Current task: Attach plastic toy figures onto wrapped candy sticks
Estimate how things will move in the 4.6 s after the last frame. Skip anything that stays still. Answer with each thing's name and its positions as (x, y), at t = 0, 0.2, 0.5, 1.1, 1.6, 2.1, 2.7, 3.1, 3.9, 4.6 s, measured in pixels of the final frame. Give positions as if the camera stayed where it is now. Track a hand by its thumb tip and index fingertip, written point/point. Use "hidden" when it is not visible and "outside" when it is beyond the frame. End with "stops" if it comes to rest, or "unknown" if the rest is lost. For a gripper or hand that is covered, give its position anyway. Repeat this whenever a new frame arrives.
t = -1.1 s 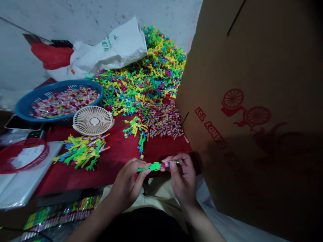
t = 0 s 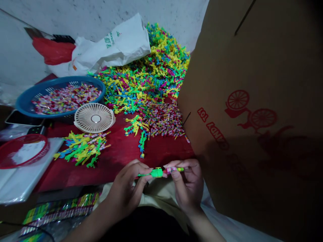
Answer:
green plastic toy figure: (153, 173) (152, 174) (151, 175) (144, 165) hidden hidden hidden hidden hidden hidden
pink wrapped candy stick with yellow-green tip: (174, 170) (172, 171) (172, 172) (162, 161) hidden hidden hidden hidden hidden hidden
blue toy figure with yellow clip: (142, 149) (142, 149) (142, 149) (142, 149) (142, 149) (137, 152) (156, 169) (157, 175) (150, 176) hidden
pink wrapped candy stick with orange tip: hidden hidden hidden hidden hidden (177, 148) (162, 163) (171, 167) (166, 175) hidden
left hand: (147, 174)/(152, 176) (146, 174)/(150, 176) (142, 175)/(148, 178) (135, 165)/(139, 164) (109, 147)/(104, 146) (140, 154)/(138, 148) (153, 167)/(143, 164) (151, 170)/(154, 166) (150, 176)/(153, 172) (87, 145)/(81, 144)
right hand: (174, 169)/(180, 169) (173, 169)/(179, 169) (172, 170)/(179, 170) (166, 158)/(170, 154) (175, 139)/(175, 137) (176, 148)/(176, 143) (167, 162)/(161, 160) (171, 168)/(167, 166) (168, 175)/(163, 174) (174, 144)/(178, 137)

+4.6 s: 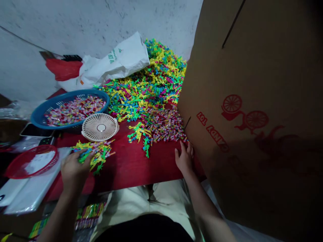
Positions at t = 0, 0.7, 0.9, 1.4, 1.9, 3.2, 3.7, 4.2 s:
green plastic toy figure: (146, 149) (145, 147) (143, 156) (150, 169) (154, 171) (152, 184) (150, 182) hidden
pink wrapped candy stick: (185, 145) (183, 146) (184, 146) (169, 165) (163, 171) (163, 181) (161, 179) hidden
left hand: (93, 153)/(88, 153) (149, 154)/(146, 150) (150, 157)/(145, 158) (152, 168)/(153, 169) (156, 171)/(160, 184) (153, 190)/(151, 197) (153, 187)/(151, 194) (97, 154)/(91, 152)
right hand: (177, 149)/(180, 142) (185, 149)/(184, 148) (184, 148)/(184, 148) (170, 160)/(173, 162) (165, 168)/(162, 170) (164, 181)/(161, 184) (162, 179)/(159, 182) (167, 160)/(167, 157)

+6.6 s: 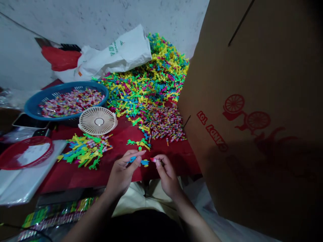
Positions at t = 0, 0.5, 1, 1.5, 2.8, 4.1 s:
blue toy figure with yellow clip: (140, 161) (141, 167) (139, 167) (140, 171) hidden hidden
pink wrapped candy stick with green tip: (155, 160) (162, 166) (162, 167) (159, 171) hidden hidden
yellow toy figure with green clip: (140, 147) (140, 147) (140, 147) (140, 147) (139, 151) (149, 164)
pink wrapped candy stick with orange tip: (168, 142) (168, 142) (168, 142) (168, 142) (163, 143) (166, 163)
left hand: (142, 158)/(144, 153) (147, 168)/(145, 168) (145, 168)/(141, 170) (146, 172)/(139, 176) (141, 153)/(138, 152) (146, 169)/(153, 164)
right hand: (158, 160)/(153, 160) (163, 165)/(157, 165) (161, 167)/(156, 166) (159, 171)/(154, 173) (166, 147)/(165, 143) (165, 166)/(161, 164)

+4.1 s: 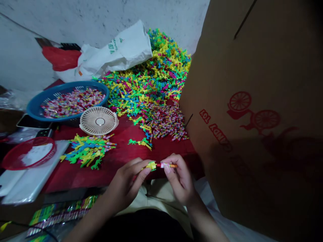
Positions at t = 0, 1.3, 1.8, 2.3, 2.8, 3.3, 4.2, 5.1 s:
green plastic toy figure: (134, 142) (134, 142) (134, 142) (134, 150) (134, 158) (147, 167) (150, 176) hidden
pink wrapped candy stick with yellow tip: hidden hidden hidden (175, 142) (166, 152) (165, 162) (162, 173) hidden
left hand: (147, 171)/(154, 165) (151, 172)/(158, 172) (86, 148)/(80, 148) (132, 149)/(136, 142) (136, 159)/(136, 167) (149, 171)/(151, 172) (151, 178)/(151, 185) (98, 147)/(95, 150)
right hand: (167, 167)/(162, 166) (166, 169)/(163, 168) (174, 142)/(176, 136) (173, 144)/(174, 144) (167, 150)/(165, 153) (167, 162)/(161, 162) (167, 172)/(160, 172) (176, 146)/(175, 139)

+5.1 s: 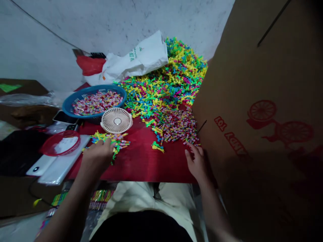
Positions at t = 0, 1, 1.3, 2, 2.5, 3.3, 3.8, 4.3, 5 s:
yellow plastic toy figure: (158, 148) (157, 155) (153, 153) (160, 162) (160, 165) (160, 168) (161, 172) (144, 160) hidden
pink and blue wrapped candy stick: hidden hidden hidden hidden (179, 167) (179, 168) (177, 172) (161, 158) hidden
pink wrapped candy stick with red end: hidden (193, 155) (190, 154) (192, 166) (195, 169) (198, 171) (193, 176) (182, 161) (179, 161)
left hand: (116, 143)/(112, 146) (155, 155)/(157, 155) (157, 152)/(154, 155) (162, 162)/(158, 161) (164, 166)/(165, 159) (161, 168)/(167, 165) (163, 171)/(169, 169) (147, 159)/(150, 158) (143, 149)/(146, 145)
right hand: (187, 151)/(186, 143) (189, 152)/(192, 152) (190, 153)/(190, 153) (187, 163)/(179, 166) (186, 166)/(178, 164) (188, 167)/(180, 165) (185, 170)/(178, 170) (178, 160)/(174, 156) (175, 159)/(174, 162)

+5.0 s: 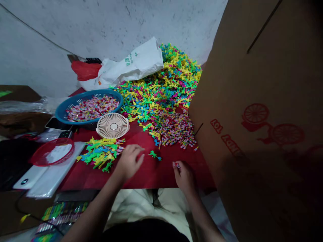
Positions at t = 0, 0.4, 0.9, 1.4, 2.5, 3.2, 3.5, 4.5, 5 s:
blue toy figure with green clip: (155, 156) (159, 163) (164, 174) (165, 178) (167, 184) (166, 184) hidden hidden hidden
pink wrapped candy stick with red end: (178, 166) (180, 166) (174, 173) (178, 177) (177, 183) (175, 183) hidden hidden hidden
blue toy figure with green clip: hidden hidden hidden hidden hidden hidden hidden (150, 148) (147, 159)
left hand: (141, 154)/(144, 150) (159, 163)/(159, 166) (161, 177)/(165, 172) (161, 180)/(168, 171) (161, 186)/(169, 177) (162, 187)/(169, 176) (116, 151)/(117, 146) (151, 151)/(151, 152) (152, 161)/(146, 158)
right hand: (173, 164)/(173, 167) (178, 164)/(174, 165) (174, 174)/(170, 174) (177, 177)/(172, 178) (177, 183)/(175, 189) (173, 180)/(171, 189) (178, 165)/(178, 162) (183, 148)/(182, 148) (181, 149)/(180, 151)

